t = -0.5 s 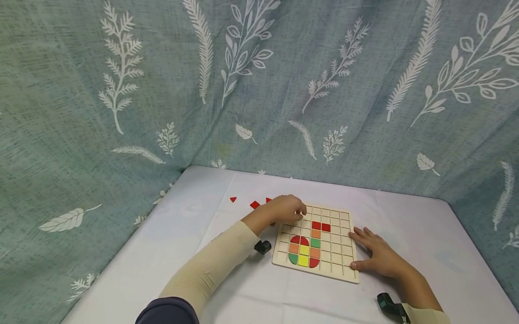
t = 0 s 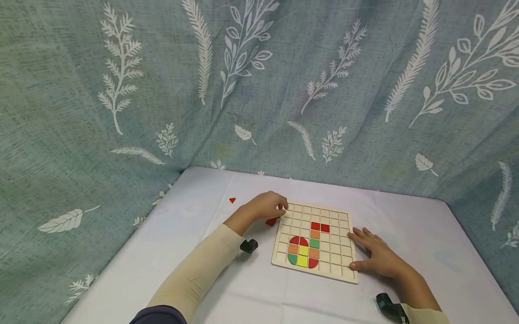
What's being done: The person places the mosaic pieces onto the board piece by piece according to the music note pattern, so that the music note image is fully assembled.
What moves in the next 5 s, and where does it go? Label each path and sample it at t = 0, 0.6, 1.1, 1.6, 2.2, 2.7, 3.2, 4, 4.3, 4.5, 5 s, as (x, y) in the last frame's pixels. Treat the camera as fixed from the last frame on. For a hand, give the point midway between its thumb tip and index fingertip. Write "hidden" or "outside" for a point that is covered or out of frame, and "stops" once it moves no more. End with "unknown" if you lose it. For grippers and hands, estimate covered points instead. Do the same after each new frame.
red square mosaic tile: (271, 221) (269, 220) (267, 220) (270, 219) (269, 219) (269, 221) (274, 217) (303, 217) (313, 218) (317, 220) (324, 222)
left hand: (276, 211) (264, 217) (257, 221) (259, 220) (258, 220) (258, 222) (265, 219) (294, 219) (303, 220) (306, 221) (314, 224)

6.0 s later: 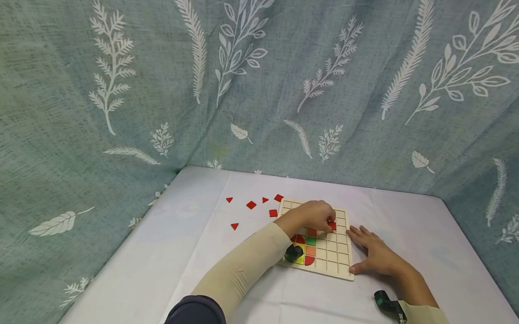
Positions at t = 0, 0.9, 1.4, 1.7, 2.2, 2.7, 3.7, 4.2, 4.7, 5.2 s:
red triangle mosaic tile: (234, 226) (234, 226) (234, 226) (234, 226) (234, 226) (234, 226) (234, 226) (234, 225) (234, 225) (243, 219)
left hand: (323, 228) (322, 228) (324, 230) (326, 230) (307, 224) (259, 218) (228, 222) (225, 226) (223, 225) (233, 220)

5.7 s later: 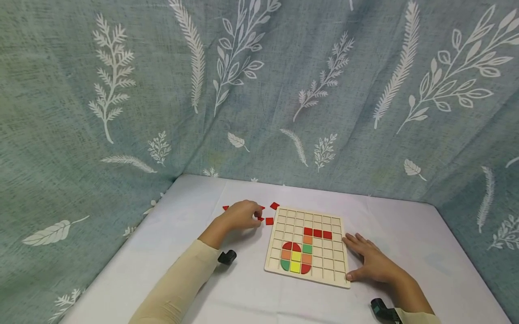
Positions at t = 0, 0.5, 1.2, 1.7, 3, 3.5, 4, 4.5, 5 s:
red triangle mosaic tile: (260, 219) (285, 219) (316, 224) (326, 228) (339, 235) stops
left hand: (250, 221) (275, 220) (306, 225) (315, 229) (327, 237) (328, 236) (326, 236) stops

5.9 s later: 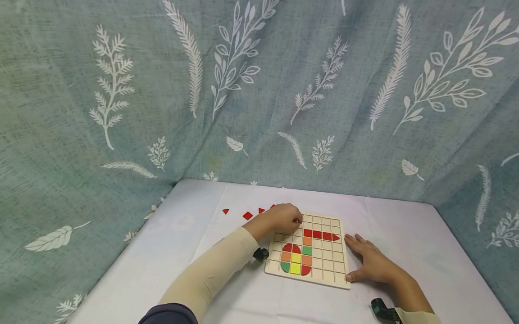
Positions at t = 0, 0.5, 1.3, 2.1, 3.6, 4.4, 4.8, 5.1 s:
red square mosaic tile: (269, 223) (269, 223) (269, 223) (265, 221) (309, 223) stops
left hand: (290, 225) (267, 215) (259, 222) (257, 224) (300, 224) (298, 223) (297, 223) (294, 221)

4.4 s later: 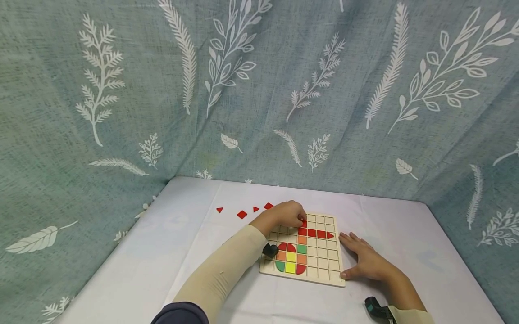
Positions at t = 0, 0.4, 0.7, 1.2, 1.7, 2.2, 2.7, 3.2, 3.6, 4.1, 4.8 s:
red square mosaic tile: (268, 206) (268, 206) (268, 206) (268, 206) (268, 206) (269, 206) (268, 204) (267, 203) (273, 202) (288, 208) (300, 216)
left hand: (294, 222) (292, 222) (289, 220) (270, 205) (262, 205) (258, 207) (257, 206) (258, 204) (263, 204) (279, 212) (291, 216)

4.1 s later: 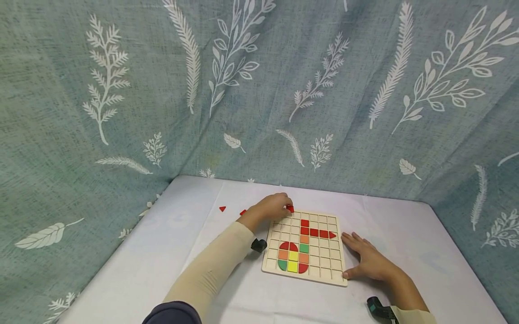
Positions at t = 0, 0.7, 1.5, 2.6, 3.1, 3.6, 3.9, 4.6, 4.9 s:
red square mosaic tile: (290, 208) (303, 215) (316, 223) stops
left hand: (281, 211) (293, 216) (307, 224) (307, 224) (307, 224) (297, 221) (282, 217) (253, 210) (249, 208)

